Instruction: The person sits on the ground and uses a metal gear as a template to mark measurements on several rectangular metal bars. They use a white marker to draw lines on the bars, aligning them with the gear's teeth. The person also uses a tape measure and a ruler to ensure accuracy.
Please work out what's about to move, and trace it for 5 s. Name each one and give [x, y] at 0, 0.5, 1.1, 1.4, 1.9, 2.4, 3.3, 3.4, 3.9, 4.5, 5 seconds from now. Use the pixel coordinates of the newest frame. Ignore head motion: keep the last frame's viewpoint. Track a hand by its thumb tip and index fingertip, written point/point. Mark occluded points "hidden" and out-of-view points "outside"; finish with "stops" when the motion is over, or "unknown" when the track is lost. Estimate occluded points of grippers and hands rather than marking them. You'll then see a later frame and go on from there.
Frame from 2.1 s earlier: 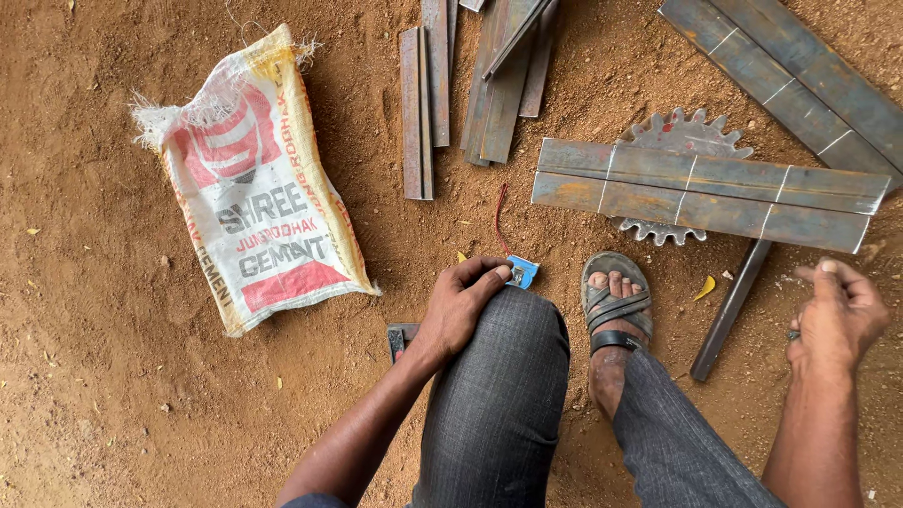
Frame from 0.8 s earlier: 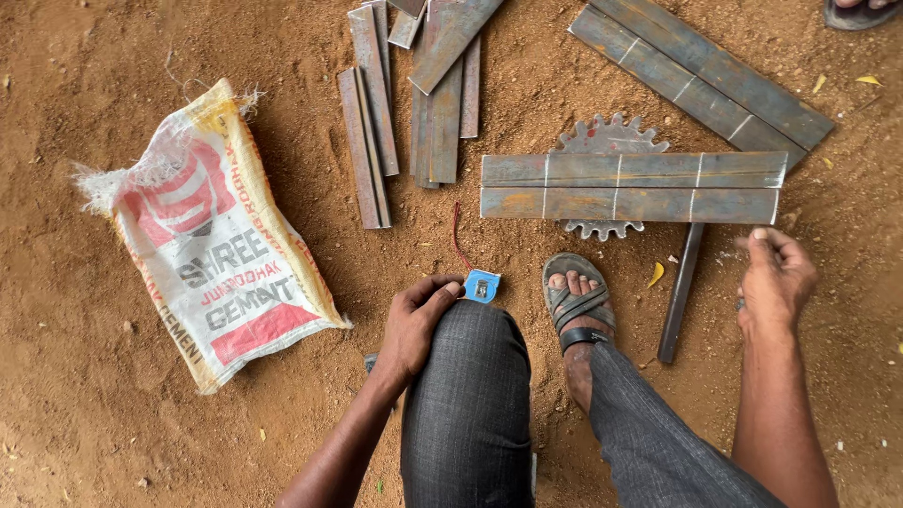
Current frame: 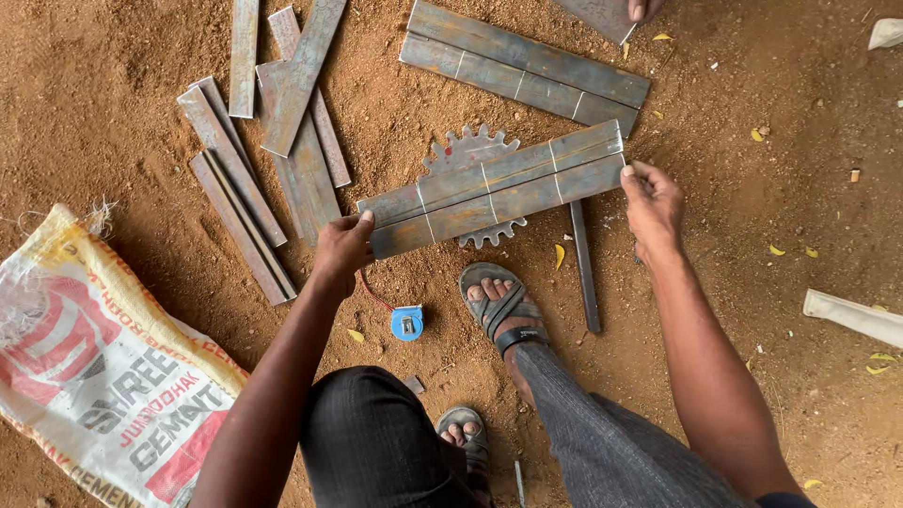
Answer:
long steel bar with chalk lines: [497, 207] [501, 202] [505, 202] [506, 198] [495, 198] [494, 190] [486, 180] [489, 176] [538, 101] [680, 143] [709, 168]
long steel bar with chalk lines: [490, 176] [490, 176] [490, 176] [490, 176] [490, 171] [489, 166] [486, 184] [489, 181] [538, 104] [679, 146] [699, 160]
left hand: [371, 214]/[367, 221] [377, 219]/[382, 231] [384, 221]/[385, 229] [377, 218]/[358, 211] [378, 221]/[360, 212] [386, 227]/[347, 199] [373, 210]/[383, 191] [371, 199]/[384, 181] [423, 80]/[432, 64] [584, 171]/[590, 144] [496, 204]/[510, 178]
right hand: [624, 173]/[626, 167] [612, 166]/[612, 164] [617, 167]/[616, 167] [626, 165]/[624, 161] [611, 167]/[618, 157] [608, 159]/[631, 139] [598, 171]/[585, 134] [599, 176]/[592, 136] [632, 157]/[643, 118] [788, 123]/[781, 112] [701, 211]/[705, 204]

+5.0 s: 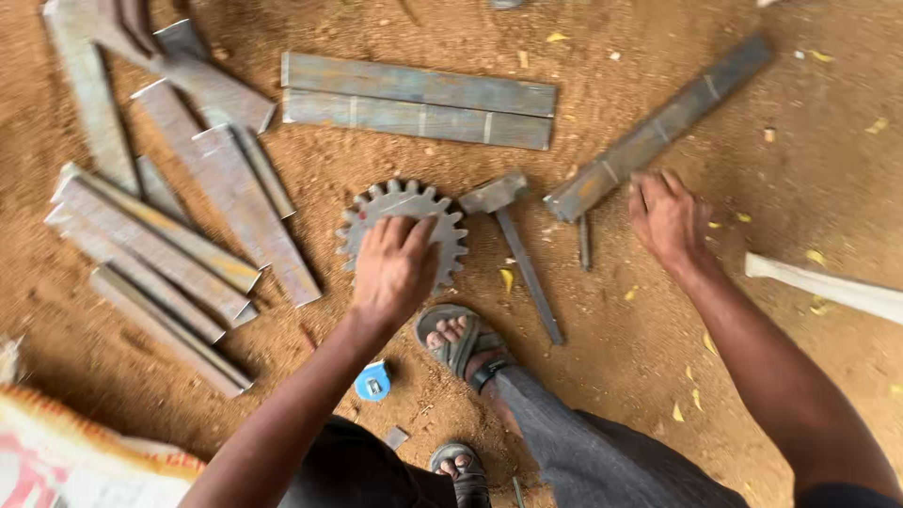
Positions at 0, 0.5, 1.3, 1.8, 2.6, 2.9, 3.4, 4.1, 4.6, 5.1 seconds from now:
blue tape measure: [372, 382] [372, 382] [372, 382] [372, 382] [396, 383] [387, 361] [378, 325] [318, 305] stops
short rusty bar with chalked end: hidden [278, 229] [271, 228] [406, 245] [430, 259] [421, 232] stops
white chalk stick: hidden hidden hidden hidden hidden hidden hidden [504, 182] [416, 237] [420, 224]
pointed metal punch: [584, 243] [588, 229] [587, 269] stops
left hand: [428, 247]/[434, 218] [259, 342]/[254, 344] [313, 282]/[313, 292] [352, 315]/[343, 275] [407, 408]/[386, 363] [398, 385]/[385, 347] [393, 328]/[374, 293] [330, 297]/[320, 295] stops
right hand: [638, 188]/[639, 180] [604, 242]/[625, 244] [563, 290]/[566, 277] [533, 304]/[533, 297] [434, 289]/[428, 247] [420, 263]/[411, 227] [427, 273]/[429, 272] [494, 194]/[488, 166] [420, 245]/[410, 230] [417, 234]/[415, 216]

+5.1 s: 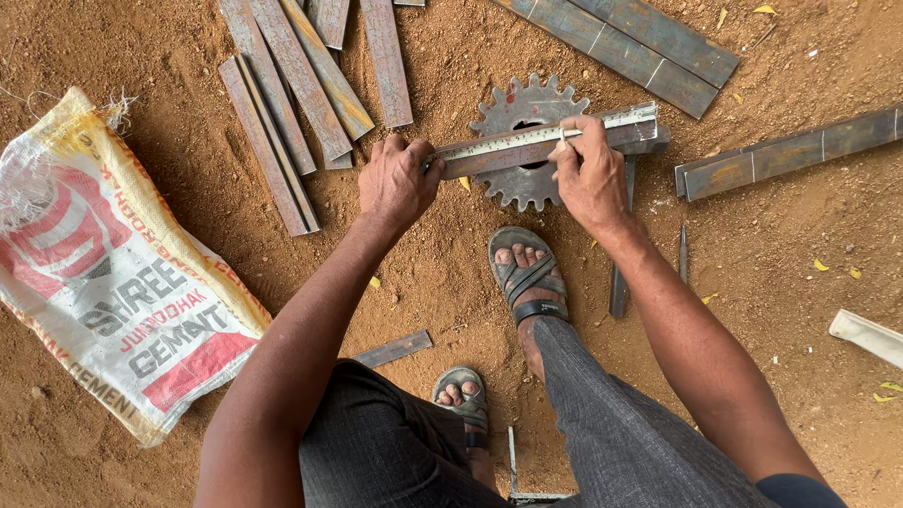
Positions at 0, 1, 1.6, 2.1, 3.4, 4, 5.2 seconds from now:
blue tape measure: [426, 164] [425, 163] [427, 162] [420, 164] [388, 223] [365, 240] [365, 240]
metal try square: [388, 350] [388, 350] [388, 350] [388, 350] [388, 350] [413, 334] [543, 166]
white chalk stick: [570, 133] [551, 143] [551, 153] [570, 201] [675, 238] hidden hidden
left hand: [442, 163]/[427, 158] [441, 164]/[427, 158] [442, 163]/[428, 158] [439, 173]/[426, 158] [407, 240]/[392, 190] [351, 371]/[321, 360] [500, 114]/[505, 95]
right hand: [563, 141]/[568, 123] [557, 149]/[557, 140] [554, 153]/[554, 152] [572, 203]/[571, 197] [687, 232]/[677, 224] [626, 231]/[625, 236] [552, 222]/[556, 222]

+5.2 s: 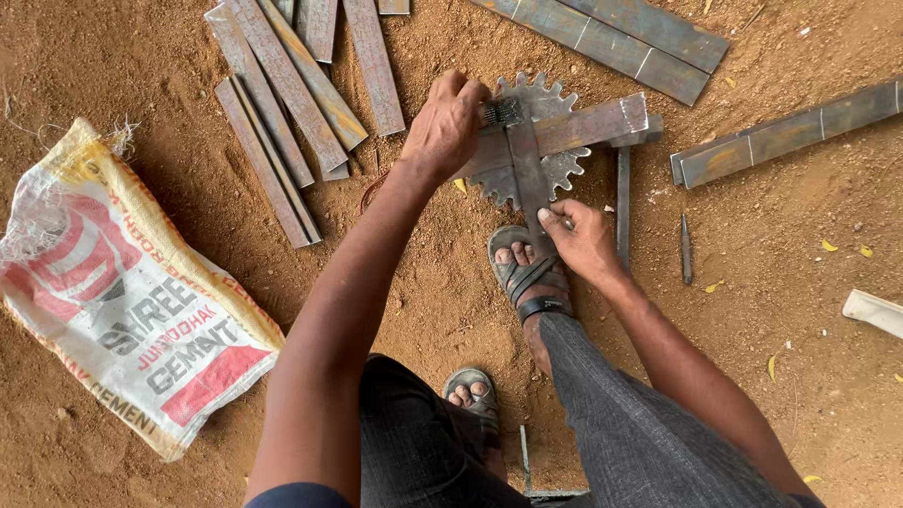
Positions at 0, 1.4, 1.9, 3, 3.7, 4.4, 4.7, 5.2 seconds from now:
short rusty brown steel bar: [262, 164] [262, 164] [262, 164] [262, 164] [262, 164] [262, 164] [262, 164] [234, 166]
metal try square: [523, 158] [519, 155] [516, 158] [512, 156] [513, 155] [484, 173] [384, 285] [352, 321]
white chalk stick: hidden hidden [562, 140] [537, 170] [526, 118] [568, 176] [585, 200] [617, 195]
left hand: [480, 111]/[483, 93] [494, 146]/[488, 91] [492, 145]/[485, 93] [491, 142]/[477, 98] [491, 143]/[481, 95] [438, 152]/[431, 126] [339, 276]/[330, 259] [325, 211]/[285, 222]
right hand: [539, 214]/[545, 214] [535, 211]/[539, 220] [563, 153]/[565, 138] [546, 160]/[542, 156] [533, 122]/[531, 117] [588, 201]/[577, 195] [579, 206]/[577, 196] [607, 194]/[601, 195]

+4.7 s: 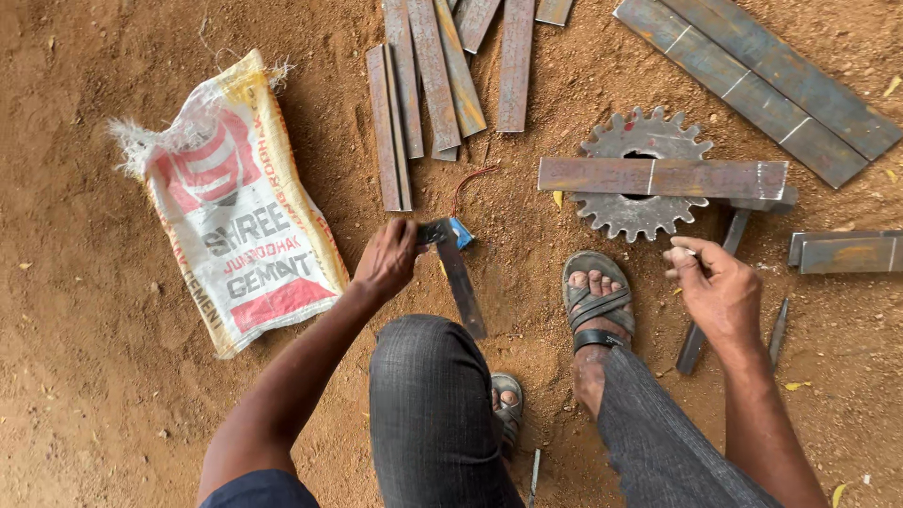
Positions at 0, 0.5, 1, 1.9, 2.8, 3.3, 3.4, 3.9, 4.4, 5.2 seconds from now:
short rusty brown steel bar: [382, 130] [382, 116] [367, 115] [677, 133] [674, 175] [656, 158] [656, 149] [638, 152] [644, 146] [653, 126]
short steel bar with yellow rust: [398, 128] [395, 115] [357, 116] [682, 114] [665, 165] [638, 185] [632, 180] stops
metal try square: [454, 268] [414, 286] stops
white chalk stick: [686, 251] [724, 256] hidden hidden [783, 177] [788, 158] [793, 140] [756, 123] [755, 112] [789, 109]
left hand: [416, 246]/[414, 228] [423, 184]/[384, 182] [364, 167]/[360, 173] [617, 162]/[584, 125] [610, 203]/[603, 127] [566, 187]/[535, 148] [569, 178]/[541, 137] [563, 165]/[546, 133] [557, 120]/[544, 134] [536, 120]/[526, 119]
right hand: [677, 255]/[677, 244] [712, 252]/[705, 251] [712, 251]/[713, 250] [774, 167]/[810, 140] [732, 177]/[767, 158] [708, 203]/[747, 154] [713, 188]/[749, 142] [711, 178]/[730, 155] [724, 149]/[734, 142] [743, 121]/[750, 122]

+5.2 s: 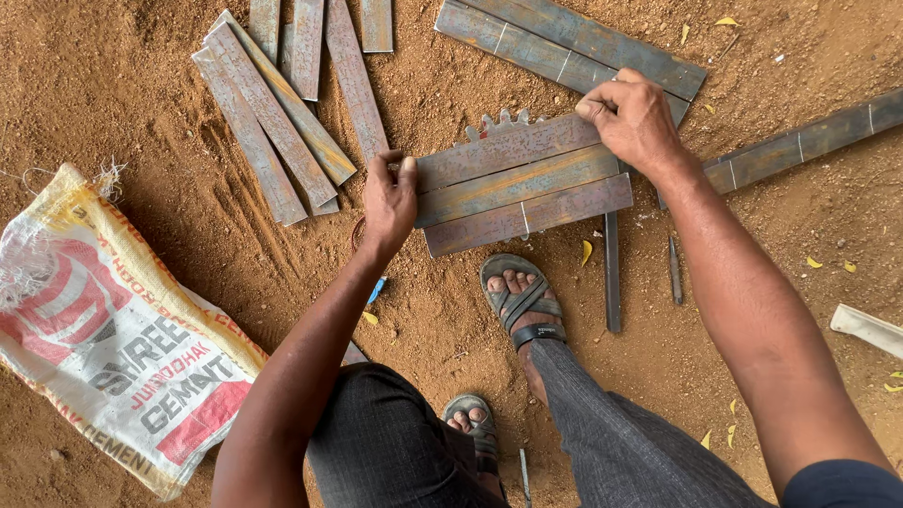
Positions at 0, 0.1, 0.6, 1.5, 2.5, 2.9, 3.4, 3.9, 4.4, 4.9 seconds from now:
short rusty bar with chalked end: [529, 216] [529, 216] [516, 215] [526, 241] stops
short rusty brown steel bar: [505, 151] [505, 151] [501, 145] [506, 179] stops
short steel bar with yellow rust: [516, 185] [516, 185] [511, 177] [517, 210] stops
metal try square: [353, 353] [353, 353] [353, 353] [353, 353] [265, 364] [198, 486] [515, 382] [488, 268] [472, 242] [469, 213]
white chalk stick: [616, 87] [620, 86] [616, 147] hidden [646, 245] hidden hidden hidden hidden hidden
left hand: [405, 163]/[398, 161] [390, 170]/[384, 174] [386, 198]/[399, 187] [325, 313]/[310, 301] [246, 376]/[222, 361] outside [465, 419]/[466, 397] [508, 180]/[479, 170] [480, 133]/[482, 124] [464, 129]/[464, 122]
right hand: [584, 108]/[591, 106] [621, 98]/[617, 96] [647, 134]/[612, 119] unknown

